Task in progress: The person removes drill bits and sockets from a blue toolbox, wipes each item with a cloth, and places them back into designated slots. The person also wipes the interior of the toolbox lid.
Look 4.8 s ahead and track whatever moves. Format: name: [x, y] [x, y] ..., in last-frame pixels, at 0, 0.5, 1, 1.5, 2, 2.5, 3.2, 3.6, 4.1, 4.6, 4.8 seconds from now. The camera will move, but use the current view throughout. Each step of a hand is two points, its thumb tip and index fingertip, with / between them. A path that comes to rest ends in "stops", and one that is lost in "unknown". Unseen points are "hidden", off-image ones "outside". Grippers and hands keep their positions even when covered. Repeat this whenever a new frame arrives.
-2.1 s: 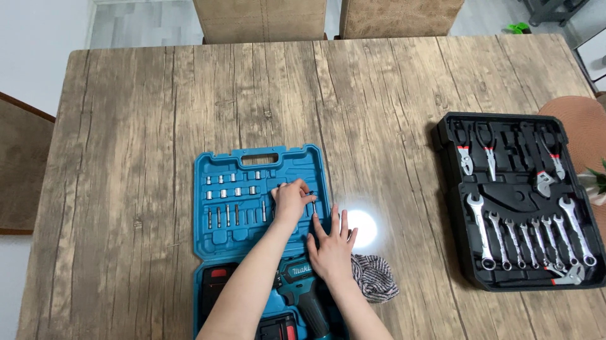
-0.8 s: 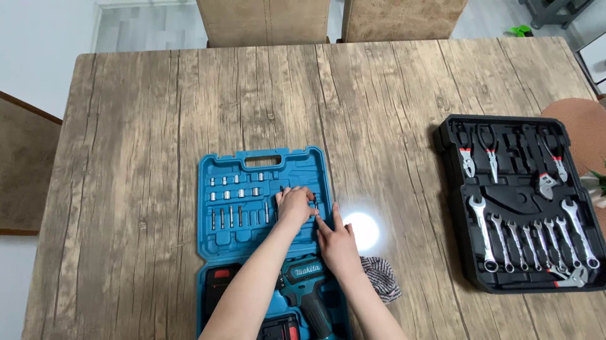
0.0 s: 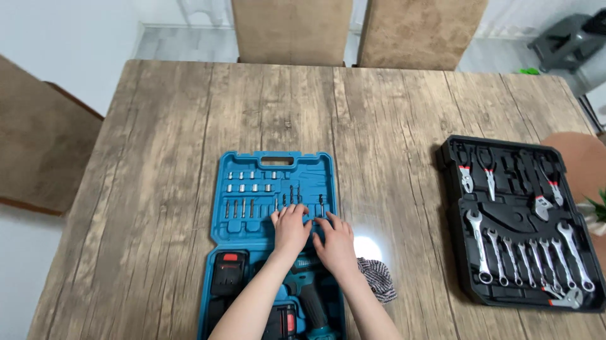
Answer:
medium silver socket: [229, 188] [229, 188] [229, 188] [229, 188] [229, 186] [233, 188] [201, 189] [181, 212] stops
left hand: [311, 223]/[306, 215] [270, 230]/[268, 221] [229, 207]/[225, 192] [226, 172]/[226, 176] [236, 194]/[229, 185] [237, 195]/[231, 191] [208, 193]/[199, 182] [185, 217]/[180, 212] [201, 198]/[194, 188] [244, 199]/[245, 187] [245, 196]/[245, 184]
right hand: [315, 235]/[315, 220] [289, 242]/[285, 231] [255, 228]/[253, 216] [239, 200]/[240, 185] [239, 198]/[238, 183] [239, 197]/[237, 185] [232, 202]/[229, 190] [243, 212]/[243, 203] [247, 209]/[248, 198] [250, 199]/[249, 185] [250, 195]/[249, 183]

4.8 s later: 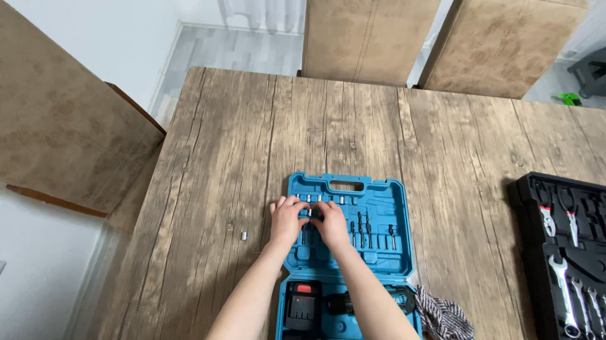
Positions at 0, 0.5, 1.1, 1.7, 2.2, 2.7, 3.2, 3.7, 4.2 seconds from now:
medium silver socket: [310, 212] [309, 212] [309, 213] [305, 215] [297, 215] [254, 236] stops
left hand: [307, 222]/[308, 210] [312, 215]/[308, 212] [311, 221]/[308, 217] [304, 220]/[305, 208] [295, 222]/[300, 208] [266, 235]/[261, 226] [268, 232]/[261, 218] [317, 224]/[318, 211] [321, 220]/[317, 217]
right hand: [311, 222]/[312, 208] [310, 215]/[314, 213] [310, 225]/[314, 212] [309, 220]/[309, 210] [295, 217]/[297, 210] [282, 222]/[283, 220] [306, 231]/[306, 227] [323, 225]/[322, 210] [322, 220]/[326, 215]

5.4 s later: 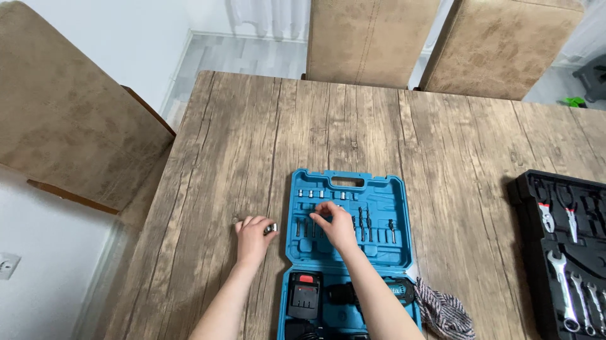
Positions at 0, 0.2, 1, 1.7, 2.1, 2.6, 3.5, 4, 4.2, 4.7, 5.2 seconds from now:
large silver socket: [273, 228] [269, 228] [264, 227] [259, 226] stops
large silver socket: [337, 208] [337, 208] [337, 208] [337, 208] [337, 206] [337, 204] [332, 205] [289, 217] [268, 226] [264, 228] hidden
left hand: [277, 234]/[275, 223] [274, 234]/[272, 224] [285, 218]/[282, 200] [332, 217]/[334, 203] [334, 217]/[334, 204] [334, 217]/[333, 208] [333, 215]/[333, 203] [292, 222]/[289, 212] [273, 232]/[269, 222] [271, 231]/[265, 214] [298, 198]/[300, 191]
right hand: [311, 215]/[317, 212] [315, 218]/[320, 215] [340, 220]/[342, 211] [338, 216]/[340, 205] [337, 213]/[340, 204] [337, 213]/[340, 207] [330, 213]/[336, 205] [305, 224]/[313, 215] [310, 226]/[316, 221] [316, 228]/[322, 224] [313, 210]/[315, 202]

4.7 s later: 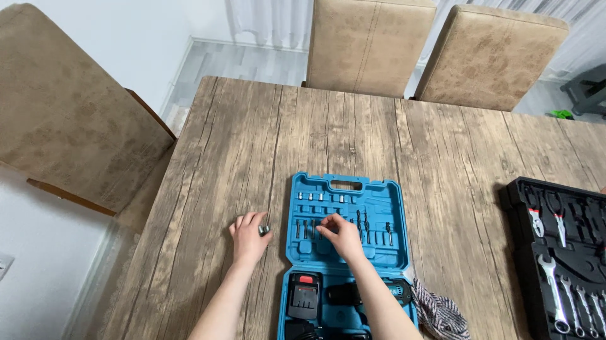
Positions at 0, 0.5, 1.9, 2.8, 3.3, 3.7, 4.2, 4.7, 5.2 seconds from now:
small silver socket: [300, 195] [300, 195] hidden [302, 195] [302, 195] [301, 195] [273, 194] [250, 204] [262, 201]
left hand: [271, 233]/[266, 216] [299, 200]/[301, 193] [299, 187]/[302, 189] [305, 201]/[301, 194] [303, 202]/[301, 193] [304, 201]/[302, 195] [277, 198]/[273, 190] [251, 210]/[247, 206] [295, 197]/[292, 187]
right hand: [316, 229]/[322, 226] [313, 212]/[315, 205] [313, 212]/[316, 203] [312, 214]/[315, 204] [313, 215]/[315, 205] [313, 215]/[315, 205] [315, 217]/[316, 208] [302, 213]/[302, 205] [316, 208]/[317, 199]

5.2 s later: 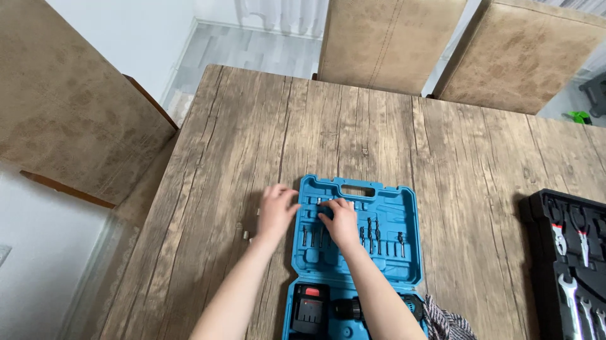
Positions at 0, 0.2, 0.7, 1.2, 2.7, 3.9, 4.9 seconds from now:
small silver socket: [319, 201] [319, 201] [320, 200] [320, 198] [319, 202] [256, 218] [266, 222]
left hand: [299, 206]/[297, 194] [316, 209]/[314, 200] [310, 208]/[308, 195] [311, 209]/[307, 195] [290, 201]/[280, 190] [259, 228]/[259, 210] [322, 209]/[322, 200]
right hand: [321, 216]/[322, 206] [324, 211]/[324, 202] [322, 204]/[320, 199] [324, 199]/[321, 198] [319, 210]/[320, 200] [272, 226]/[270, 217] [331, 213]/[332, 202]

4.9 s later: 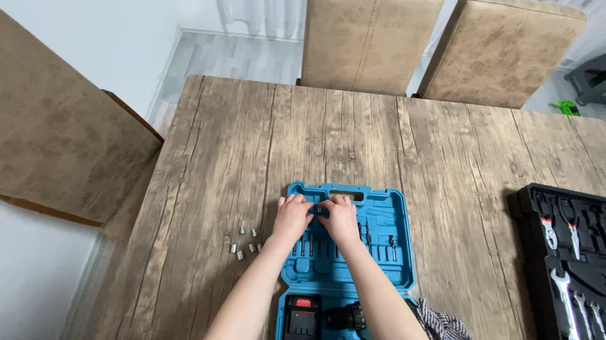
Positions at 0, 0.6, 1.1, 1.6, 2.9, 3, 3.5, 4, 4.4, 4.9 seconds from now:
small silver socket: [320, 209] [320, 207] [315, 208] [286, 212] [270, 229] stops
left hand: [312, 216]/[312, 206] [315, 215]/[316, 206] [313, 215]/[314, 205] [283, 221]/[285, 207] [305, 220]/[305, 210] [315, 221]/[315, 212] [334, 218]/[331, 215] [335, 212]/[333, 214] stops
right hand: [321, 219]/[321, 208] [322, 215]/[323, 206] [316, 213]/[317, 205] [287, 219]/[290, 212] [324, 220]/[324, 209] [338, 221]/[338, 212] [344, 213]/[346, 212] [349, 212]/[347, 210] stops

